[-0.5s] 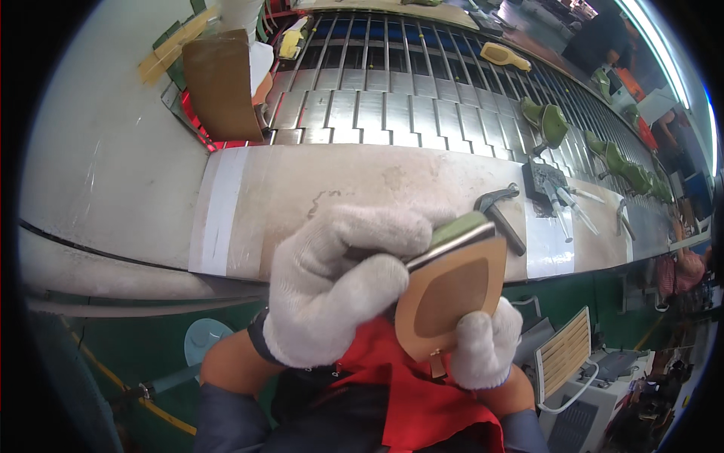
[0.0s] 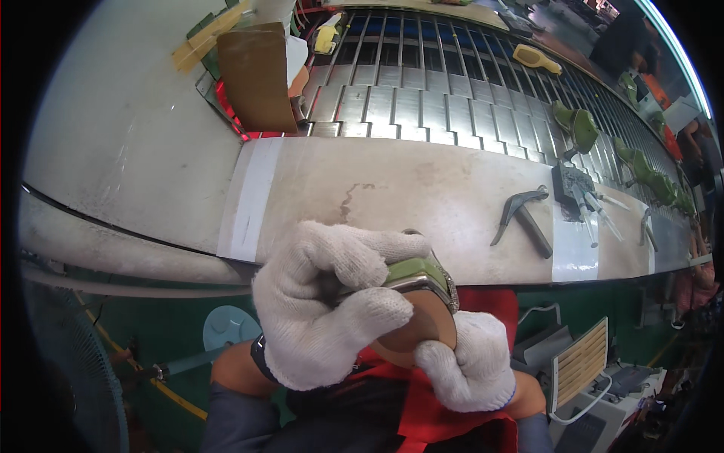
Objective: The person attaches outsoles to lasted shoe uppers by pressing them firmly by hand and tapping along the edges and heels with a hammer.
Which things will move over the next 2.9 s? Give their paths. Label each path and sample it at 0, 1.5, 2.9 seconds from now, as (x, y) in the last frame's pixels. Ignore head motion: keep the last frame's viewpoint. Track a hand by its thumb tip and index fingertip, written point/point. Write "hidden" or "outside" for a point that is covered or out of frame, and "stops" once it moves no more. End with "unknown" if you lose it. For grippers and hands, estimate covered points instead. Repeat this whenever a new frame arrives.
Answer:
green shoe last with metal plate: (416, 275) (437, 262) (381, 228)
tan outsole: (421, 323) (434, 323) (389, 278)
left hand: (404, 300)/(360, 264) (403, 250)/(413, 247) (358, 154)/(411, 189)
right hand: (401, 350)/(420, 345) (400, 324)/(447, 229) (407, 263)/(396, 219)

